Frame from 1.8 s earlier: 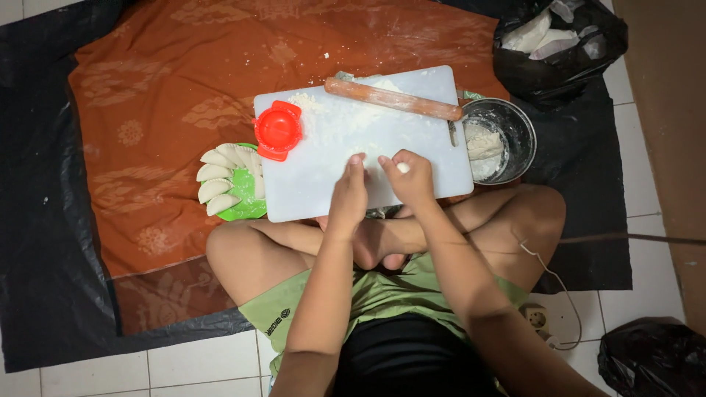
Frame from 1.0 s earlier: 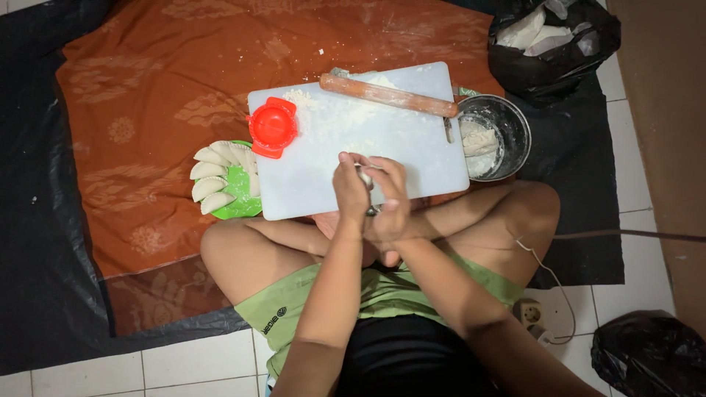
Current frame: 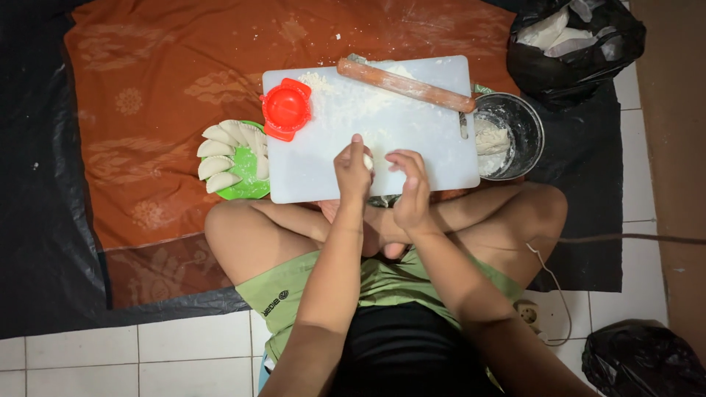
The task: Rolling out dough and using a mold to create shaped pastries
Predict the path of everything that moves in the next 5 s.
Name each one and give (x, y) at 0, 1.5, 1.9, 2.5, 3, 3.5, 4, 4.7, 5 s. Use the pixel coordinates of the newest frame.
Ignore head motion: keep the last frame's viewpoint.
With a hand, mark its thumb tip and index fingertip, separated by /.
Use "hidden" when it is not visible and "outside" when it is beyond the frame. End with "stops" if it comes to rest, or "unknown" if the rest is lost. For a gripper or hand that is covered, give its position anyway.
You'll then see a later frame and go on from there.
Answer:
wooden rolling pin: (406, 86) (406, 86) (406, 86) (406, 86) (406, 86) (383, 117) (324, 95) stops
small piece of white dough: (367, 161) hidden (394, 132) hidden hidden (376, 134) (376, 134) (394, 97) (379, 111)
left hand: (355, 137)/(370, 155) (356, 152)/(372, 148) (303, 148)/(332, 143) (317, 155)/(322, 155) (319, 159)/(320, 157) (337, 155)/(333, 139) (324, 146)/(316, 154) stops
right hand: (419, 176)/(386, 155) (389, 184)/(375, 173) (373, 129)/(385, 136) (387, 178)/(371, 160) (368, 159)/(365, 144) (408, 127)/(411, 114) (390, 118)/(396, 85) (397, 116)/(396, 94) (370, 140)/(356, 123)

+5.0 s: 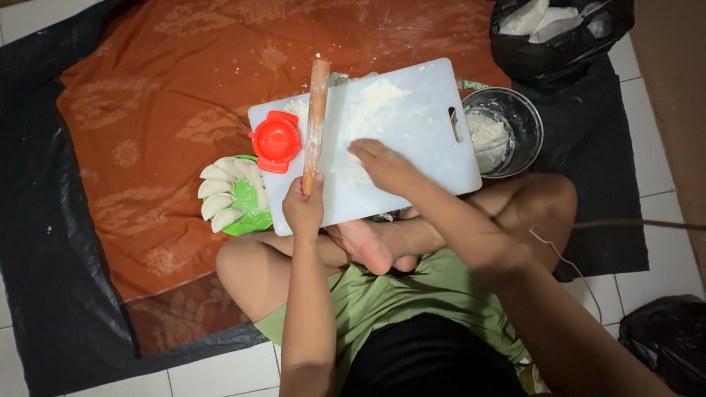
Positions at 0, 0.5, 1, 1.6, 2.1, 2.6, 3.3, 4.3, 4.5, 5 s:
wooden rolling pin: (314, 127) (320, 128) (322, 131) (321, 132) (325, 131) (321, 134) (386, 180) (384, 156) (392, 171) (385, 157)
small piece of white dough: (371, 139) (350, 163) (348, 174) (358, 172) (377, 172) (371, 167) (387, 170) stops
left hand: (317, 176)/(315, 185) (322, 176)/(317, 185) (323, 180)/(319, 186) (322, 181)/(317, 188) (326, 182)/(320, 187) (322, 182)/(318, 187) (364, 192)/(348, 178) (358, 128)/(326, 108) (375, 164)/(346, 138) (364, 139)/(337, 116)
right hand: (367, 162)/(352, 147) (359, 169)/(348, 150) (356, 177)/(344, 165) (368, 166)/(355, 159) (374, 172)/(376, 171) (368, 178)/(368, 163) (408, 165)/(424, 162) (404, 105)/(405, 87) (412, 156)/(411, 129) (404, 127)/(407, 97)

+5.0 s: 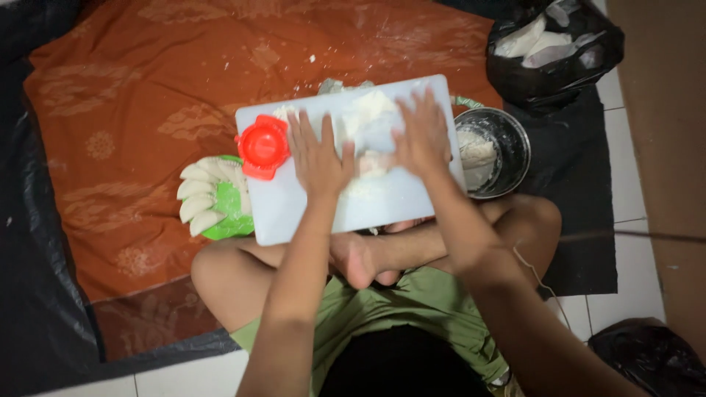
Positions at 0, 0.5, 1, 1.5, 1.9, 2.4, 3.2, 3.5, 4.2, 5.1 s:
wooden rolling pin: (373, 162) (375, 142) (378, 167) (383, 196) (377, 161) (388, 180) (405, 178) (382, 203) (370, 172) (383, 195)
left hand: (352, 142)/(327, 117) (352, 109)/(324, 86) (363, 157)/(330, 130) (376, 206)/(339, 176) (359, 139)/(329, 111) (380, 219)/(374, 196) (339, 200)/(324, 185) (369, 191)/(342, 165) (348, 137)/(320, 112) (370, 195)/(346, 169)
right hand: (394, 132)/(399, 101) (401, 87)/(400, 62) (399, 137)/(410, 109) (406, 186)/(423, 155) (392, 117)/(410, 95) (420, 192)/(415, 175) (439, 199)/(436, 183) (394, 199)/(396, 171) (385, 137)/(393, 114) (404, 182)/(404, 160)

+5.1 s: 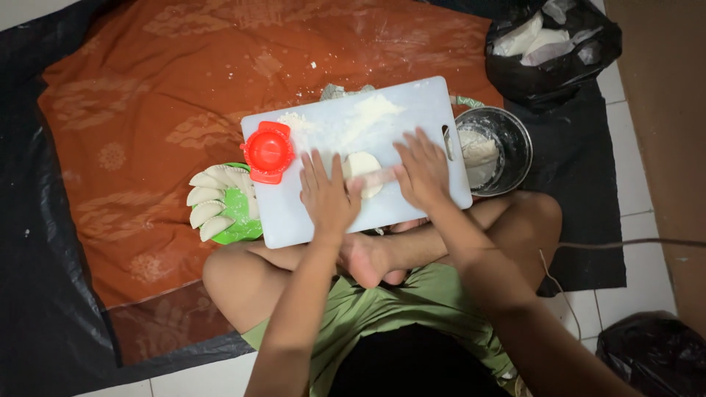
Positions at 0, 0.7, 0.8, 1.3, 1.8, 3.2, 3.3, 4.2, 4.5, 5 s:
wooden rolling pin: (374, 180) (418, 126) (415, 139) (437, 133) (402, 180) (424, 119) (438, 116) (398, 210) (391, 201) (391, 196)
small piece of white dough: (363, 173) (374, 166) (372, 165) (386, 160) (391, 176) (393, 183) (398, 182) (385, 188) stops
left hand: (361, 179)/(336, 156) (380, 187)/(377, 168) (377, 180)/(375, 164) (371, 160)/(371, 154) (374, 184)/(357, 160) (398, 188)/(390, 167) (394, 175)/(376, 155) (369, 202)/(356, 184) (374, 180)/(347, 157) (369, 178)/(340, 149)
right hand: (395, 165)/(394, 144) (449, 175)/(460, 159) (448, 179)/(455, 163) (456, 177)/(463, 158) (427, 185)/(421, 171) (452, 166)/(461, 144) (459, 164)/(468, 141) (422, 215)/(414, 204) (406, 184)/(406, 148) (409, 167)/(413, 143)

